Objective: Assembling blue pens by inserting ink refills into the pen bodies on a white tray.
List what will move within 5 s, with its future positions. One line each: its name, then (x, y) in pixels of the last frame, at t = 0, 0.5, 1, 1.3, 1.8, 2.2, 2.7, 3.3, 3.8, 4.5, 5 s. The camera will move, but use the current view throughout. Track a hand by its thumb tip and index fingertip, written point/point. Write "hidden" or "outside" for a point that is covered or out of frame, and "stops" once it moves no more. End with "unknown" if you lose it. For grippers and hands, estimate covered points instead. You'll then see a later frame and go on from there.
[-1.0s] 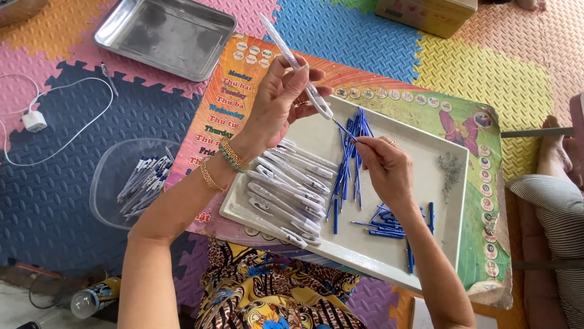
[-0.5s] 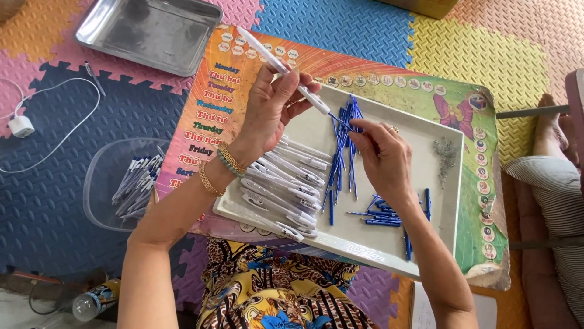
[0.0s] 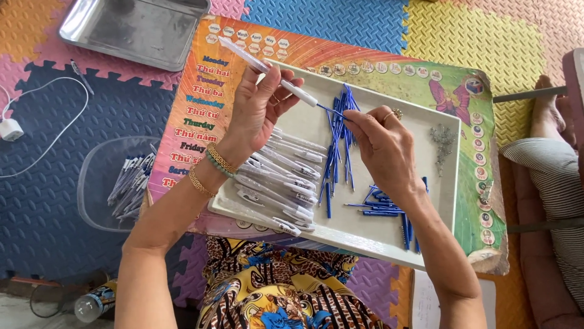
white pen barrel: (268, 71) (308, 92) (325, 108) (327, 113) (337, 114) (340, 127) (339, 132) (337, 129) stops
short blue pen plunger: hidden hidden hidden hidden (374, 125) (405, 122) (389, 119) (386, 118) (385, 115) (380, 121) (378, 120)
left hand: (272, 70)/(270, 68) (309, 113)/(306, 110) (328, 120)/(335, 100) (330, 117)/(340, 97) (332, 119)/(344, 102) (337, 136)/(353, 115) (334, 140)/(352, 122) (331, 139)/(350, 116) (331, 136)/(347, 114) (332, 137)/(346, 120) (332, 137)/(345, 122)
right hand: (351, 121)/(344, 113) (348, 110)/(346, 99) (390, 112)/(401, 90) (363, 140)/(364, 132) (377, 139)/(379, 123) (415, 114)/(418, 101) (412, 110)/(411, 110) (410, 110)/(406, 108) (396, 111)/(391, 100) (378, 120)/(377, 115) (375, 118)/(377, 111)

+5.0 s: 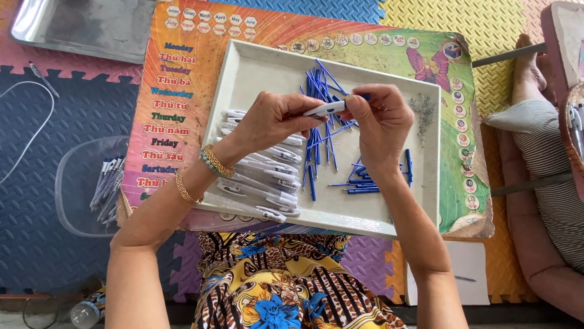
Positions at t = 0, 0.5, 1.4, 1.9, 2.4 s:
right hand: (354, 98)/(355, 90) (356, 97)/(365, 87) (350, 114)/(349, 101) stops

